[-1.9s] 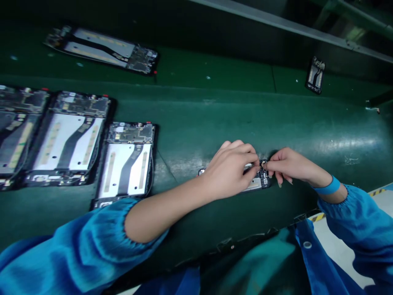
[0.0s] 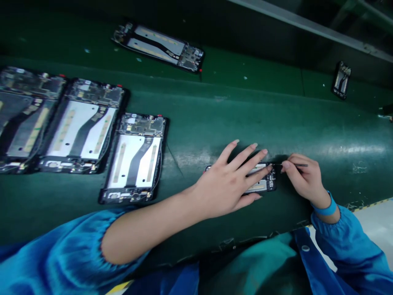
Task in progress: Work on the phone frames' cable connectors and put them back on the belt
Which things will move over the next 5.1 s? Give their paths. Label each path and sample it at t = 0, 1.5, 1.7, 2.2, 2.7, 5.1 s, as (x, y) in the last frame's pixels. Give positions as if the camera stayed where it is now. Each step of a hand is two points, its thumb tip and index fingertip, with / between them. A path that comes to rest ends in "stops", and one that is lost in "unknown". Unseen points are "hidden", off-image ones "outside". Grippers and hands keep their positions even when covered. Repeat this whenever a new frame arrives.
phone frame with black flex cable: (242, 179) (245, 184) (242, 184) (241, 183) (246, 187) (294, 126)
phone frame with black flex cable: (158, 47) (158, 47) (158, 47) (158, 47) (158, 47) (242, 123)
thin black pry tool: (291, 165) (268, 162) (264, 161) (261, 161) (264, 164) hidden
left hand: (197, 196)/(208, 171) (164, 165)/(163, 169) (165, 166)/(165, 170) (165, 167)/(165, 170) (177, 164)/(176, 168) (162, 69)/(154, 69)
right hand: (220, 165)/(222, 180) (206, 169)/(210, 182) (205, 169)/(209, 182) (204, 169)/(208, 182) (203, 169)/(207, 181) (244, 90)/(229, 96)

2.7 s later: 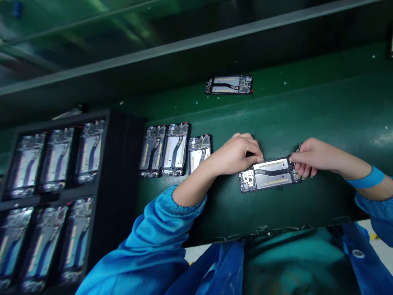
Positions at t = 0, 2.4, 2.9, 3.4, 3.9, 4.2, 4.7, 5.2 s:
phone frame with black flex cable: (270, 175) (358, 89) (352, 41) stops
phone frame with black flex cable: (229, 84) (272, 108) (309, 146) (276, 146) (293, 179) (286, 179) (277, 183) (270, 179)
phone frame with white plate and loose wire: (200, 154) (200, 154) (200, 154) (215, 158) (173, 137) stops
left hand: (201, 160)/(201, 165) (178, 86)/(173, 88) (228, 160)/(234, 145) (182, 158)/(168, 138) (224, 192)/(223, 156) (228, 164)/(229, 157) (229, 166)/(225, 169) (230, 168)/(226, 175)
right hand: (228, 163)/(232, 174) (260, 73)/(244, 85) (239, 84)/(234, 92) (229, 157)/(232, 148) (251, 146)/(242, 151) (233, 178)/(245, 178) (238, 173)/(248, 182) (235, 172)/(244, 181)

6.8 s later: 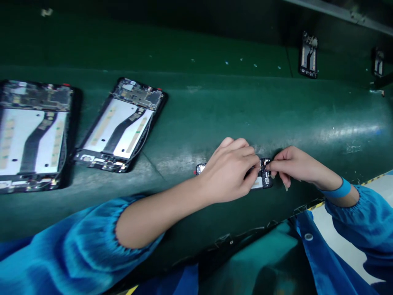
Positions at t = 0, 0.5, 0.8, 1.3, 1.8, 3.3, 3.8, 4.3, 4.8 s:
phone frame with black flex cable: (234, 175) (235, 175) (237, 175) (237, 175) (234, 174) (236, 175) (233, 172) (239, 177) (251, 183)
thin black pry tool: hidden hidden hidden (280, 181) (280, 159) (264, 151) (259, 150) (265, 151) hidden
left hand: (196, 166)/(191, 174) (198, 161)/(196, 165) (199, 159)/(196, 162) (193, 195)/(202, 169) (195, 194)/(203, 167) (152, 161)/(158, 167) (153, 161)/(159, 169) (190, 155)/(195, 163) (191, 159)/(188, 160)
right hand: (204, 169)/(211, 179) (203, 167)/(211, 179) (204, 166)/(218, 178) (207, 186)/(204, 185) (209, 163)/(207, 167) (203, 166)/(209, 178) (201, 169)/(209, 178) (202, 166)/(206, 176) (222, 152)/(212, 152)

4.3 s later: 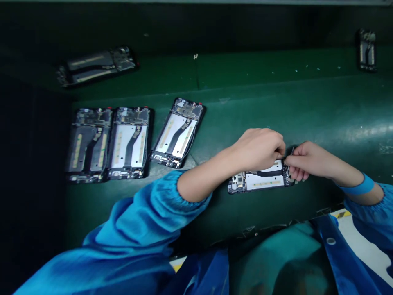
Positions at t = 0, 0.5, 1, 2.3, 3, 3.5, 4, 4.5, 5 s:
phone frame with black flex cable: (261, 177) (280, 185) (304, 186) (309, 29) stops
phone frame with black flex cable: (97, 66) (97, 66) (97, 66) (199, 102) (316, 150) (293, 178) (269, 172) (260, 169) (254, 166)
left hand: (211, 154)/(216, 162) (211, 159)/(209, 159) (223, 157)/(230, 156) (60, 54)/(54, 57) (188, 149)/(183, 147) (205, 173)/(208, 143) (223, 159)/(217, 160) (218, 161)/(213, 163) (218, 160)/(213, 166)
right hand: (222, 165)/(226, 175) (242, 152)/(232, 152) (231, 157)/(234, 168) (210, 89)/(211, 90) (208, 139)/(205, 142) (231, 136)/(234, 145) (223, 182)/(234, 179) (225, 164)/(230, 173) (222, 163)/(231, 173)

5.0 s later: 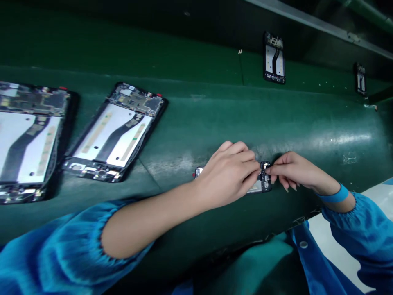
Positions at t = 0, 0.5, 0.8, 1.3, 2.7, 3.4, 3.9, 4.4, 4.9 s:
thin black pry tool: hidden hidden hidden (283, 187) (279, 154) (267, 153) (260, 152) stops
left hand: (198, 170)/(193, 176) (197, 166)/(195, 171) (198, 163)/(197, 167) (193, 190)/(201, 171) (195, 191)/(195, 175) (154, 162)/(158, 168) (156, 164)/(159, 173) stops
right hand: (202, 172)/(210, 183) (203, 171)/(209, 182) (202, 171)/(210, 182) (211, 185)/(205, 185) (202, 167)/(210, 178) (201, 167)/(207, 177) (199, 168)/(207, 177) stops

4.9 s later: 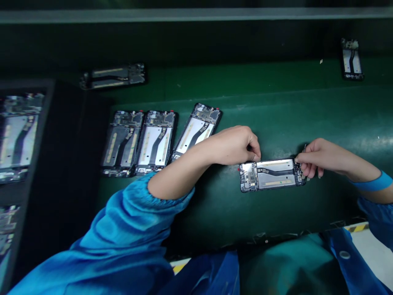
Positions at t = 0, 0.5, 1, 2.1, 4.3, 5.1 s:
phone frame with black flex cable: (273, 175) (274, 177) (280, 185) (309, 181) (356, 80) (356, 80)
phone frame with black flex cable: (114, 76) (114, 76) (114, 76) (114, 76) hidden (306, 186)
thin black pry tool: (305, 148) (307, 150) (318, 156) hidden hidden hidden
left hand: (195, 160)/(197, 165) (207, 157)/(212, 163) (224, 157)/(221, 159) (236, 152)/(246, 153) unknown
right hand: (230, 164)/(238, 171) (230, 164)/(237, 172) (231, 163)/(235, 171) (243, 149)/(250, 163) (200, 127)/(200, 134) (247, 154)/(250, 164)

